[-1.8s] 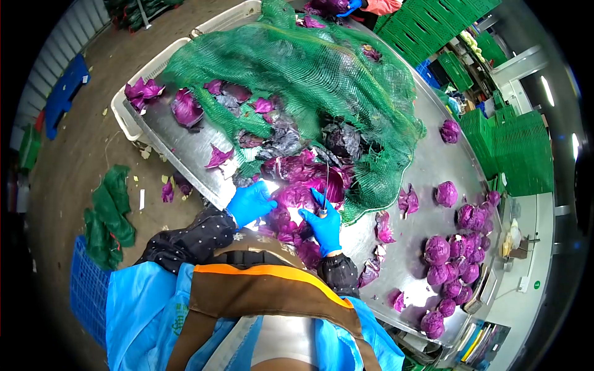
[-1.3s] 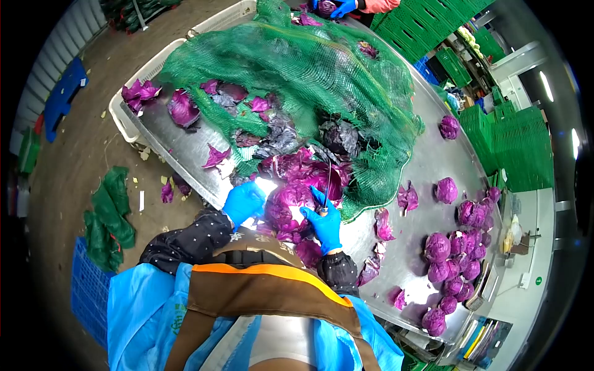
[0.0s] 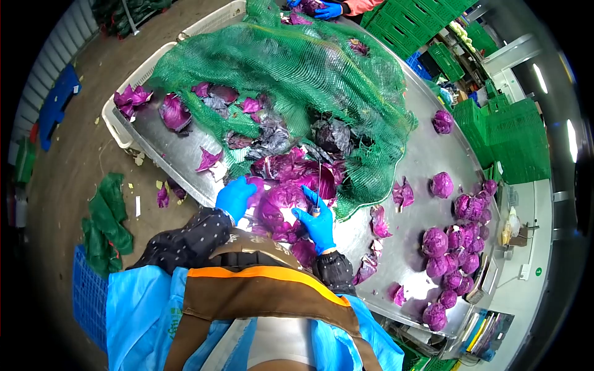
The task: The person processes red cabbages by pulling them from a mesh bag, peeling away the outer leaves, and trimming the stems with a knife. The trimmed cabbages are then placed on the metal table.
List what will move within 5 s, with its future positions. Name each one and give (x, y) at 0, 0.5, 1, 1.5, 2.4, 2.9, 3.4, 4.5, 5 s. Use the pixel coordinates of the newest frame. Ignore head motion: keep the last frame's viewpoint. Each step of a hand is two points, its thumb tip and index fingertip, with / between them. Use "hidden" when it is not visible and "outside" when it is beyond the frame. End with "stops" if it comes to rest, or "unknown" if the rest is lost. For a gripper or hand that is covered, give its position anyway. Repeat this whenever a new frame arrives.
large red cabbage: (283, 210) (298, 207) (298, 205) (300, 207) (279, 205) (272, 202) (280, 209) (229, 183) (239, 190)
knife: (318, 193) (327, 198) (311, 199) (310, 205) (309, 217) (302, 216) (291, 200) (323, 211) (297, 189)
left hand: (249, 194)/(253, 189) (299, 229)/(290, 178) (300, 225)/(286, 174) (301, 229)/(294, 173) (274, 229)/(277, 179) (263, 227)/(266, 173) (275, 227)/(283, 183) (190, 163)/(235, 164) (208, 172)/(238, 173)
right hand: (292, 211)/(305, 188) (312, 205)/(323, 189) (309, 205)/(312, 197) (309, 196)/(307, 187) (290, 229)/(301, 204) (290, 216)/(302, 195) (283, 223)/(300, 200) (297, 216)/(319, 191) (279, 189)/(284, 177)

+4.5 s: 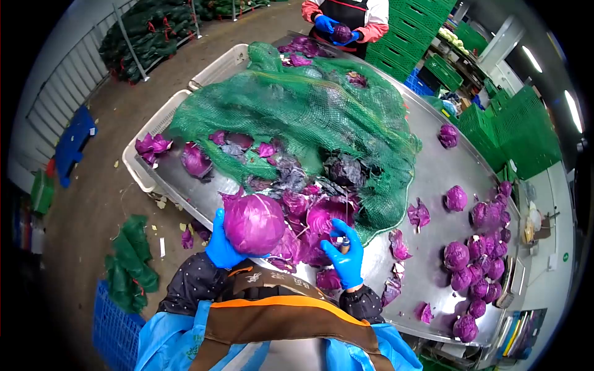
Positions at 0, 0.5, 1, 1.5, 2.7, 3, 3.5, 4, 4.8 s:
large red cabbage: (253, 224) (263, 229) (264, 242) (290, 243) (298, 234) (285, 238) (285, 237) (243, 222) (442, 275)
knife: (342, 241) (315, 224) (360, 225) (313, 228) (308, 211) (314, 189) (308, 219) (304, 218) (411, 293)
left hand: (217, 208)/(258, 206) (233, 214)/(261, 214) (227, 213)/(276, 220) (289, 271)/(295, 219) (306, 258)/(286, 209) (290, 264)/(267, 220) (286, 253)/(261, 215) (219, 206)/(240, 205) (339, 275)/(358, 262)
right hand: (318, 248)/(336, 223) (299, 225)/(302, 214) (347, 224)/(355, 215) (313, 233)/(307, 252) (311, 228)/(317, 217) (306, 203)/(320, 199) (310, 237)/(315, 230) (303, 236)/(310, 229) (427, 281)/(429, 271)

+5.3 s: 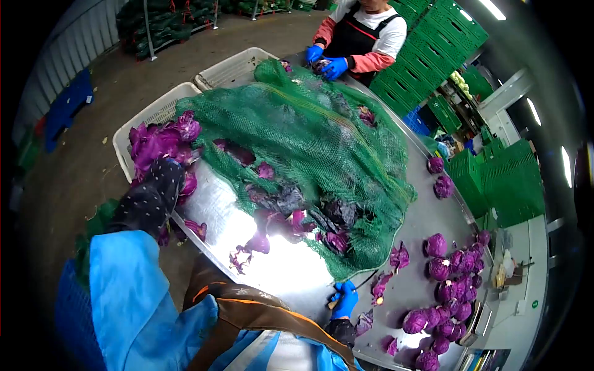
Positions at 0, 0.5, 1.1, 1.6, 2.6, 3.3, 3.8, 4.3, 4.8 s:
red cabbage: hidden hidden (281, 188) (286, 267) (300, 278) (287, 278) (295, 277) (297, 275) (278, 269)
knife: (353, 288) (355, 290) (354, 289) (316, 292) hidden (314, 284) (299, 277) (314, 270) (307, 276)
green mesh bag: (306, 148) (316, 134) (317, 151) stops
left hand: (203, 184)/(205, 175) (264, 110)/(262, 103) (280, 203)/(274, 166) (291, 280)/(279, 239) (302, 298)/(291, 264) (287, 297)/(288, 252) (301, 294)/(295, 255) (297, 297)/(296, 252) (282, 275)/(266, 243)
right hand: (345, 285)/(344, 282) (346, 287)/(344, 284) (348, 284)/(345, 284) (314, 299)/(319, 288) (304, 289)/(307, 286) (305, 285)/(318, 271) (302, 290)/(314, 271) (309, 279)/(315, 268) (295, 283)/(314, 260)

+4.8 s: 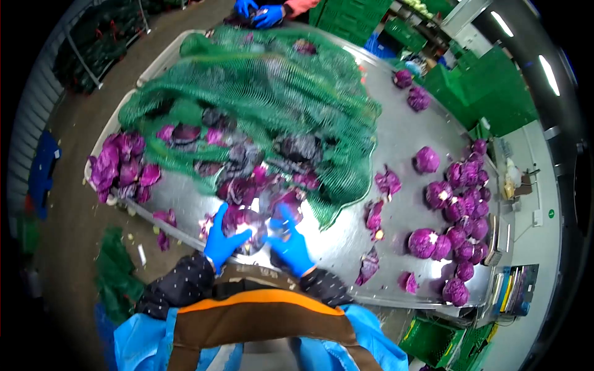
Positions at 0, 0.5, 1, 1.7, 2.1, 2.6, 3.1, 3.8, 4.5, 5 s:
red cabbage: (245, 229) (245, 230) (254, 234) (257, 229) (246, 241) (243, 219) (252, 224) (257, 222) (253, 232) (255, 230)
knife: (277, 228) (270, 217) (271, 231) (264, 222) (292, 203) (258, 213) (269, 221) (271, 198) (256, 237) (253, 231)
left hand: (249, 234)/(226, 206) (210, 225)/(210, 215) (266, 253)/(240, 207) (269, 253)/(245, 207) (250, 262)/(239, 209) (254, 236)/(234, 181) (262, 240)/(241, 200) (269, 229)/(243, 200) (265, 254)/(242, 211) (264, 251)/(242, 211)
right hand: (264, 239)/(281, 208) (253, 240)/(266, 212) (272, 244)/(283, 217) (267, 235)/(275, 213) (287, 207)/(294, 206) (253, 238)/(257, 211) (263, 231)/(267, 208) (268, 204)/(273, 201) (267, 252)/(274, 226) (263, 245)/(273, 216)

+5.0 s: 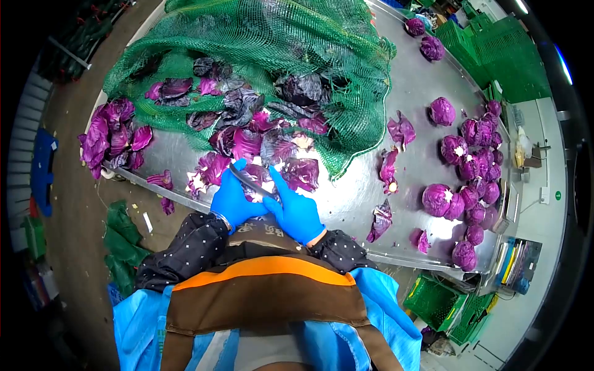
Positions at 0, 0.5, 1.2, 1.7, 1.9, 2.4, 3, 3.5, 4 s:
red cabbage: (256, 184) (258, 184) (238, 181) (253, 182) (255, 181) (260, 181) (258, 175) (259, 182) (262, 182)
knife: (254, 185) (264, 183) (278, 188) (288, 210) (288, 211) (273, 164) (269, 133) (303, 195) (298, 191)
left hand: (268, 207)/(241, 163) (270, 208)/(240, 161) (247, 187)/(214, 162) (264, 204)/(246, 155) (263, 202)/(245, 152) (266, 204)/(249, 148) (260, 204)/(250, 136) (270, 199)/(248, 152) (271, 203)/(255, 151)
right hand: (266, 200)/(276, 167) (270, 194)/(279, 166) (274, 194)/(284, 189) (295, 214)/(301, 213) (295, 213)/(297, 216) (268, 188)/(280, 166) (270, 148)/(282, 145) (299, 208)/(305, 188) (307, 202)/(309, 193)

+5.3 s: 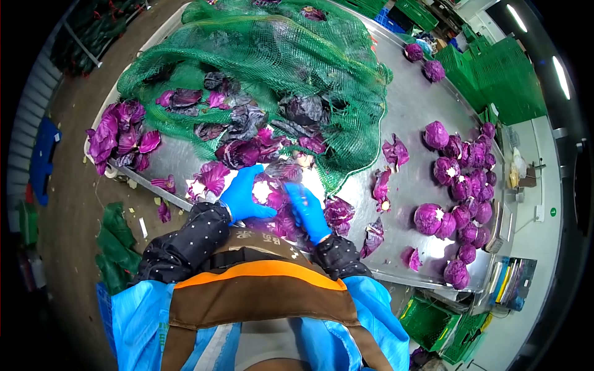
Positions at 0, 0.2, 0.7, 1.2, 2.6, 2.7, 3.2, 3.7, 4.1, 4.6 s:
red cabbage: (265, 195) (265, 195) (247, 199) (249, 196) (262, 204) (265, 205) (268, 199) (238, 185) (213, 187) (210, 196)
knife: (294, 206) (286, 177) (288, 180) (266, 184) (300, 163) (303, 178) (274, 163) (286, 181) (320, 193) (293, 188)
right hand: (290, 191)/(287, 187) (275, 184)/(275, 174) (269, 205)/(290, 169) (263, 204)/(272, 186) (292, 170)/(296, 154) (287, 184)/(297, 161) (281, 186)/(289, 183) (286, 196)/(296, 191) (286, 212)/(307, 180) (271, 227)/(276, 164)

